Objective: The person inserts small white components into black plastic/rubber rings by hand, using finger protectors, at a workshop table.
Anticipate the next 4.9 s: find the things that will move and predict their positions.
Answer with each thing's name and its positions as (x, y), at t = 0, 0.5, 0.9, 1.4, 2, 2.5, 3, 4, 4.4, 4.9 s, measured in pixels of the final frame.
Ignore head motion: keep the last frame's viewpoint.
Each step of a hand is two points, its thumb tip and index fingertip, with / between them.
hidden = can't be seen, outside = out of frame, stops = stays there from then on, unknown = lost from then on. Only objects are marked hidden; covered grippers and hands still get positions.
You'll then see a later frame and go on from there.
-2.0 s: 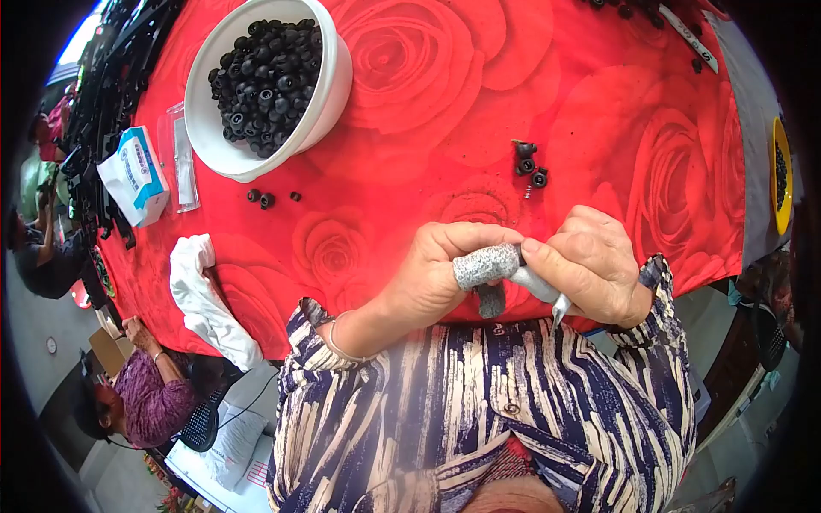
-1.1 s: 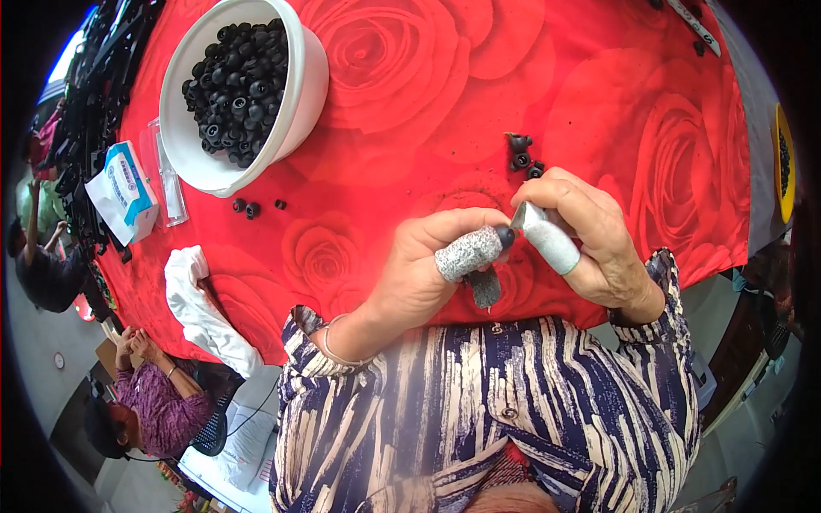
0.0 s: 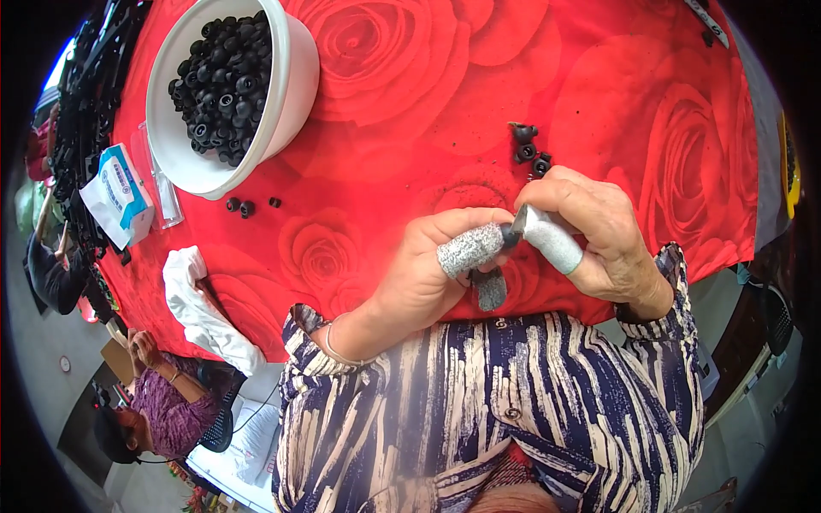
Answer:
small trimming knife with wrapped handle: (525, 219) (535, 247) (522, 204) (518, 213) (547, 207) (556, 296) (557, 298) (614, 267) (553, 217) (564, 236)
black rubber ring: (508, 235) (479, 209) (502, 223) (502, 228) (489, 205) (522, 242) (480, 218) hidden hidden hidden
black rubber ring: (523, 133) (523, 133) (523, 133) (523, 133) (523, 133) (523, 133) (523, 133) (524, 156) (523, 164) (527, 218)
left hand: (479, 244)/(507, 214) (458, 215)/(488, 197) (475, 231)/(503, 205) (476, 232)/(505, 208) (472, 206)/(498, 201) (507, 238)/(527, 241) (451, 214)/(475, 212) (510, 121)/(493, 101) (513, 162)/(516, 135) (500, 200)/(508, 187)
right hand: (531, 232)/(526, 206) (531, 254)/(529, 221) (530, 222)/(525, 187) (528, 224)/(520, 195) (519, 239)/(515, 179) (533, 247)/(528, 228) (521, 246)/(539, 235) (573, 218)/(605, 201) (521, 201)/(544, 162) (518, 235)/(530, 201)

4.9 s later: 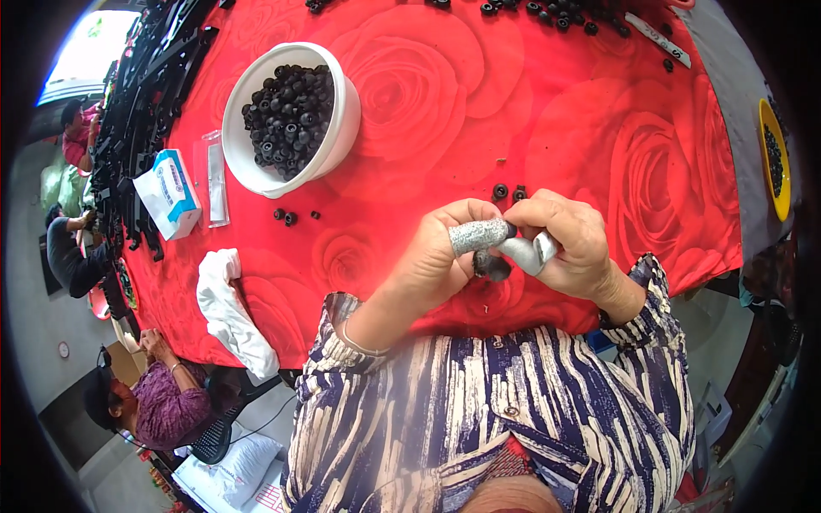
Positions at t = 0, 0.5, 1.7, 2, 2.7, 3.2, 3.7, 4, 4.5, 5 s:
small trimming knife with wrapped handle: (541, 248) (556, 271) (511, 227) (509, 228) (515, 238) (511, 221) (510, 223) (506, 238) (522, 263) (537, 291)
black rubber ring: (508, 230) (511, 251) (496, 239) (496, 239) (483, 223) (495, 233) (496, 233) (491, 232) (501, 237) (503, 240)
left hand: (487, 217)/(496, 211) (498, 255)/(510, 257) (480, 249)/(497, 226) (478, 249)/(496, 223) (467, 231)/(490, 214) (474, 237)/(495, 215) (474, 240)/(495, 217) (471, 237)/(493, 218) (486, 236)/(504, 229) (487, 247)/(508, 229)
right hand: (505, 250)/(510, 218) (511, 271)/(508, 241) (520, 246)/(515, 214) (518, 242)/(514, 212) (520, 250)/(513, 222) (522, 237)/(512, 201) (522, 239)/(514, 205) (516, 251)/(507, 222) (509, 256)/(500, 221) (518, 263)/(515, 239)

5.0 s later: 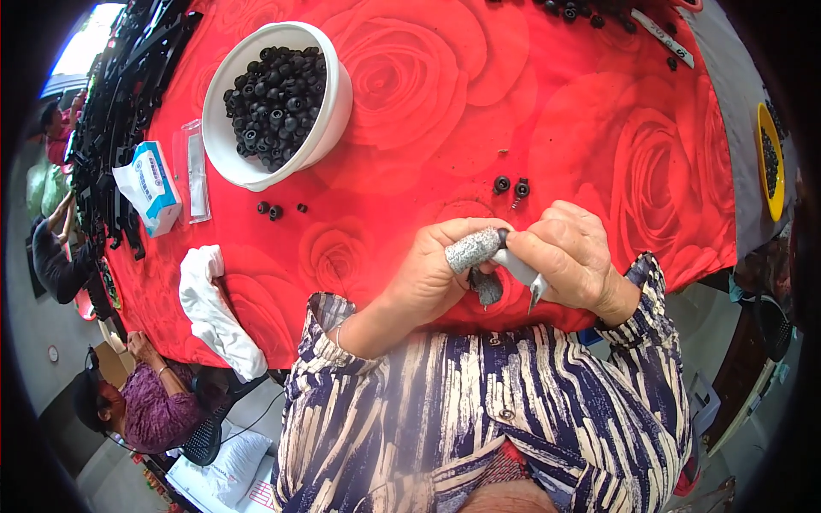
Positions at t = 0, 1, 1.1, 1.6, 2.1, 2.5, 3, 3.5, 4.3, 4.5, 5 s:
small trimming knife with wrapped handle: (536, 290) (510, 221) (509, 221) (508, 225) (526, 250) (528, 256) (535, 248) (537, 261) (543, 277) (541, 294) (552, 305)
black rubber ring: (502, 237) (498, 235) (497, 235) (497, 236) (503, 242) (507, 245) (506, 247) (511, 248) (510, 251) (508, 246) (510, 254)
left hand: (485, 243)/(505, 224) (478, 245)/(499, 223) (476, 246)/(499, 223) (477, 247)/(499, 223) (484, 243)/(501, 229) (487, 247)/(502, 246) (488, 246)/(506, 259) (490, 242)/(504, 251) (491, 254)/(506, 248) (488, 251)/(506, 239) (493, 259)/(514, 246)
right hand: (515, 260)/(515, 237) (519, 240)/(512, 207) (518, 238)/(511, 208) (516, 238)/(513, 213) (508, 257)/(504, 219) (503, 263)/(500, 232) (506, 269)/(502, 242) (508, 267)/(510, 241) (507, 272)/(502, 233) (521, 268)/(510, 230) (539, 283)/(522, 244)

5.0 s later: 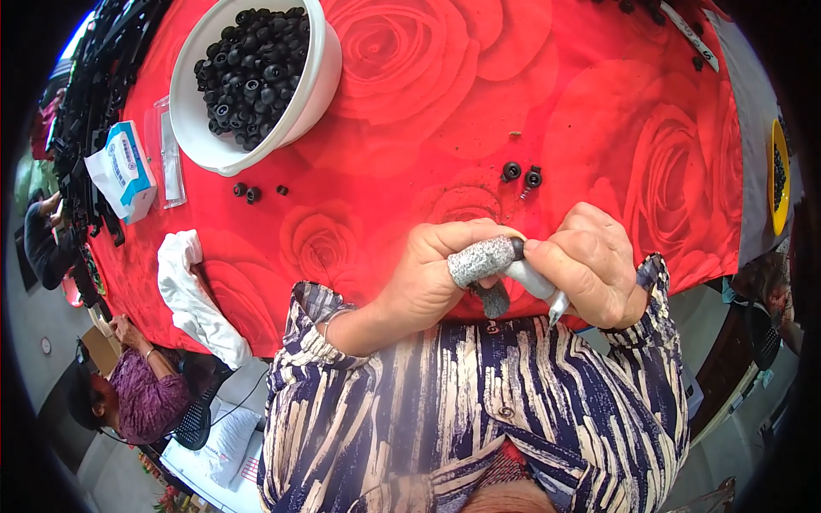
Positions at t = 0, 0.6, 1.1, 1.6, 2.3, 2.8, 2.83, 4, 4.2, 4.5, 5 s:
small trimming knife with wrapped handle: (558, 307) (528, 217) (520, 220) (520, 226) (537, 288) (598, 270) (606, 265) (545, 232) (545, 227) (549, 251) (554, 266)
black rubber ring: (511, 171) (511, 171) (511, 171) (511, 171) (511, 171) (511, 171) (511, 171) (511, 217) (507, 218) (507, 223) (510, 235)
left hand: (498, 253)/(520, 238) (489, 248)/(510, 228) (488, 249)/(509, 228) (488, 247)/(513, 229) (498, 251)/(512, 243) (200, 105)/(163, 82) (197, 104)/(157, 83) (493, 211)/(515, 203) (490, 217)/(508, 207) (491, 230)/(502, 212) (495, 243)/(510, 222)
right hand: (544, 279)/(532, 240) (534, 233)/(521, 202) (525, 236)/(518, 207) (523, 242)/(519, 212) (512, 261)/(516, 229) (558, 226)/(577, 207) (563, 220)/(586, 200) (521, 230)/(520, 201) (513, 235)/(513, 204) (515, 236)/(511, 206) (514, 247)/(513, 216)

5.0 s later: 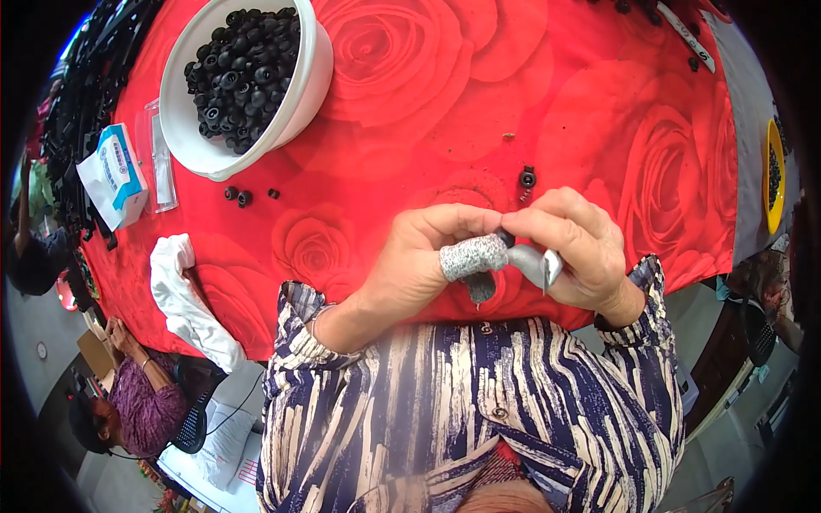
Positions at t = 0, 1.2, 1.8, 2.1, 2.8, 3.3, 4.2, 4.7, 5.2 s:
small trimming knife with wrapped handle: (550, 268) (561, 288) (515, 217) (515, 217) (514, 220) (542, 202) (514, 217) (513, 222) (517, 253)
black rubber ring: (505, 237) (506, 240) (501, 235) (499, 234) (500, 235) (494, 224) (500, 233) stops
left hand: (491, 245)/(506, 224) (493, 244)/(512, 229) (480, 243)/(499, 213) (480, 241)/(498, 212) (478, 240)/(501, 216) (474, 234)/(496, 210) (477, 238)/(500, 211) (476, 240)/(502, 215) (487, 238)/(508, 227)
right hand: (509, 249)/(510, 218) (519, 268)/(527, 230) (526, 237)/(520, 200) (525, 238)/(519, 201) (522, 240)/(520, 203) (537, 222)/(535, 188) (522, 234)/(521, 203) (522, 240)/(520, 208) (508, 250)/(507, 213)

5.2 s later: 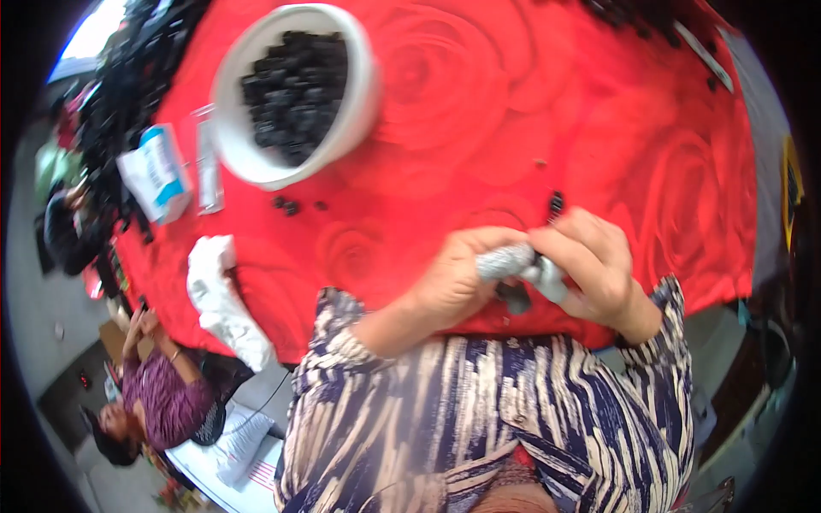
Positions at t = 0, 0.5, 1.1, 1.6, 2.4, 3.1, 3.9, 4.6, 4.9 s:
small trimming knife with wrapped handle: (544, 269) (588, 282) (648, 230) (629, 235) (573, 251) (570, 275) (581, 317) (548, 239) (543, 238)
black rubber ring: (532, 255) (518, 239) hidden hidden hidden hidden hidden hidden hidden
black rubber ring: (555, 204) (555, 204) (555, 204) (553, 199) (536, 237) (536, 257) (539, 270) (528, 253) (531, 252)
left hand: (518, 255)/(537, 246) (497, 242)/(513, 230) (508, 204)/(509, 179) (530, 204)/(551, 185) (517, 238)/(533, 230) (520, 259)/(535, 252) (525, 271)/(542, 266) (519, 264)/(536, 244) (518, 263)/(534, 241)
right hand: (536, 267)/(537, 233) (548, 250)/(561, 242) (603, 200)/(625, 195) (592, 209)/(611, 199) (537, 251)/(537, 221) (532, 272)/(531, 240) (542, 288)/(543, 261) (552, 255)/(548, 219) (549, 255)/(545, 220)

